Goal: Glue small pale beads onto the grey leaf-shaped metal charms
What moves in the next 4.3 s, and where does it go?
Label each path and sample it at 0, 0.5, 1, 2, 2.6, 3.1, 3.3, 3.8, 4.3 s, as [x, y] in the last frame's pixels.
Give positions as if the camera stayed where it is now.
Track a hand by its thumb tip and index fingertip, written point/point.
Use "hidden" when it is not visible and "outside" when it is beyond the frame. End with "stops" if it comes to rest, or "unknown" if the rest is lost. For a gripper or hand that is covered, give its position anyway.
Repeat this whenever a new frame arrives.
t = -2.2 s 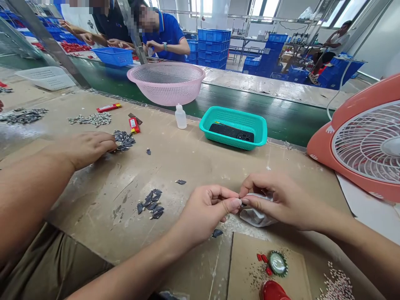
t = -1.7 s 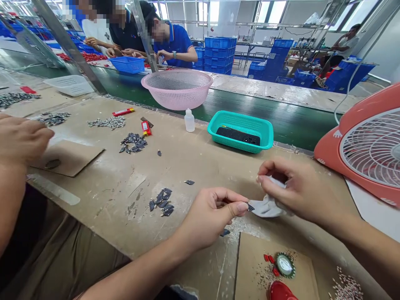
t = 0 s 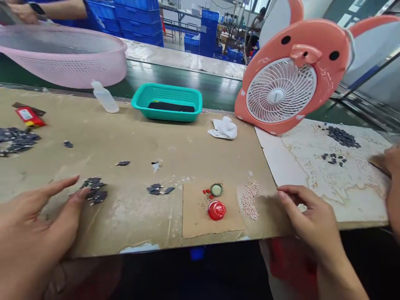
grey leaf-shaped charm: [169, 190] [169, 190] [169, 190] [169, 190] [169, 190] [169, 190] [169, 190] [167, 199] [165, 210]
small pale bead: hidden hidden hidden [238, 259] [231, 256] [228, 251] [235, 237] [231, 217] [224, 217]
right hand: [278, 192]/[276, 190] [264, 192]/[259, 190] [276, 196]/[273, 196] [243, 261]/[239, 268] [240, 255]/[235, 261] [237, 251]/[232, 258] [242, 238]/[238, 244] [234, 216]/[233, 222] [229, 219]/[229, 222]

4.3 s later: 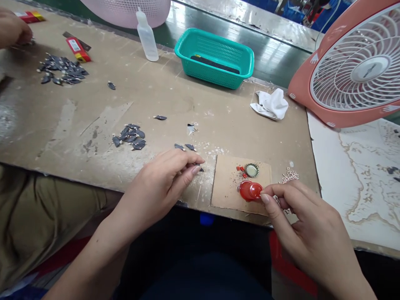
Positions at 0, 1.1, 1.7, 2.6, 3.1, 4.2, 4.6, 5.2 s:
grey leaf-shaped charm: [199, 169] [227, 198] [231, 206] [255, 222] [273, 235] [267, 236] [264, 239] [262, 240]
small pale bead: [259, 194] [290, 212] [260, 196] [294, 209] [283, 233] [271, 234] [269, 237] [266, 240]
left hand: [195, 168]/[203, 164] [225, 196]/[231, 189] [229, 205]/[236, 203] [257, 227]/[257, 219] [273, 244]/[278, 238] [272, 243]/[286, 247] [265, 239]/[280, 255] [257, 240]/[268, 250]
right hand: [266, 198]/[264, 200] [289, 203]/[283, 219] [268, 197]/[267, 202] [293, 201]/[288, 216] [288, 231]/[283, 236] [274, 232]/[273, 245] [269, 238]/[264, 245] [265, 241]/[264, 239]

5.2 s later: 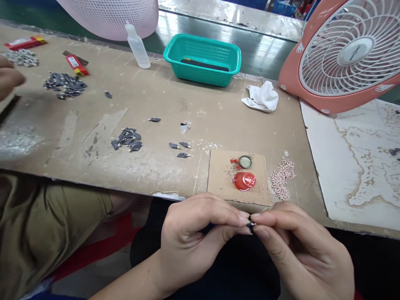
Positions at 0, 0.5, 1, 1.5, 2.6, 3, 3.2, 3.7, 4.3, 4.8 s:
grey leaf-shaped charm: [251, 224] [246, 231] hidden hidden hidden hidden hidden hidden hidden hidden
small pale bead: hidden hidden hidden hidden hidden [264, 220] [260, 217] [257, 217] [261, 185] [250, 184]
left hand: [245, 224]/[252, 230] [239, 228]/[252, 243] unknown
right hand: [254, 225]/[251, 222] [250, 232]/[246, 233] [297, 177]/[294, 174] [307, 175]/[301, 173] [269, 231]/[275, 223] [264, 228]/[264, 216] [267, 224]/[259, 211] [259, 219]/[256, 215] [270, 189]/[265, 192] [258, 186]/[257, 189]

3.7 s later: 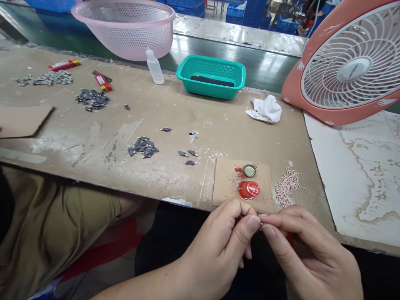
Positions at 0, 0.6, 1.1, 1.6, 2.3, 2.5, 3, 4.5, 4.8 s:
grey leaf-shaped charm: [191, 163] hidden hidden [192, 164] [206, 180] [213, 188] [253, 220] [263, 234] [262, 234]
small pale bead: [261, 224] [266, 194] [255, 192] [253, 193] [255, 194] [272, 198] [288, 219] [266, 231] hidden
left hand: [259, 211]/[253, 235] [195, 163]/[196, 164] [188, 166]/[187, 168] [190, 168]/[198, 162] [209, 184]/[210, 180] [216, 191]/[218, 188] [265, 234]/[257, 220] [266, 243]/[278, 243] [256, 232]/[268, 247]
right hand: [264, 226]/[260, 222] [274, 197]/[270, 200] [263, 194]/[262, 197] [259, 194]/[259, 197] [263, 198]/[261, 199] [276, 199]/[274, 203] [285, 209]/[286, 235] [270, 232]/[265, 236] [264, 233]/[261, 237]

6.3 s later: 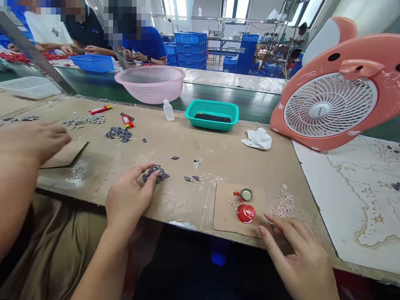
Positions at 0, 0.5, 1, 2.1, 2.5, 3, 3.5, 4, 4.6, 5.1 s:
translucent glue bottle: [169, 111] [169, 111] [169, 111] [253, 177] [279, 204] [274, 204] [274, 203] [268, 165] [253, 147] [253, 147]
grey leaf-shaped charm: [188, 178] [188, 178] hidden hidden hidden hidden hidden hidden hidden [200, 181]
left hand: [158, 172]/[156, 165] [157, 176]/[161, 173] [183, 189]/[190, 181] [193, 185]/[196, 183] [200, 186]/[198, 187] [200, 186]/[198, 187] [200, 185]/[199, 187] [200, 185]/[198, 186] [201, 184]/[198, 183] [201, 187]/[200, 182]
right hand: [264, 231]/[266, 217] [223, 161]/[222, 155] [168, 130]/[172, 124] [256, 181]/[244, 170] [288, 204]/[273, 191] [286, 206]/[272, 193] [284, 204]/[269, 193] [259, 171]/[259, 163] [296, 181]/[292, 180] [306, 206]/[300, 208]

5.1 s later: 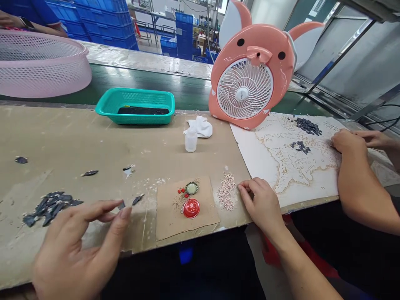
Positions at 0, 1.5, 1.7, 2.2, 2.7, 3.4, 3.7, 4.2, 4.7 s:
grey leaf-shaped charm: [121, 205] hidden hidden [122, 213] [120, 212] [117, 214] [115, 211] [132, 246] [171, 258]
small pale bead: hidden hidden [206, 212] [199, 211] [199, 214] [198, 214] [206, 208] [211, 206] [184, 255]
left hand: [125, 213]/[121, 208] [129, 225]/[134, 212] [125, 218]/[133, 209] [123, 214]/[125, 212] [123, 214]/[130, 205] [124, 214]/[131, 205] [118, 213]/[120, 205] [140, 245]/[127, 244] [181, 264]/[166, 255]

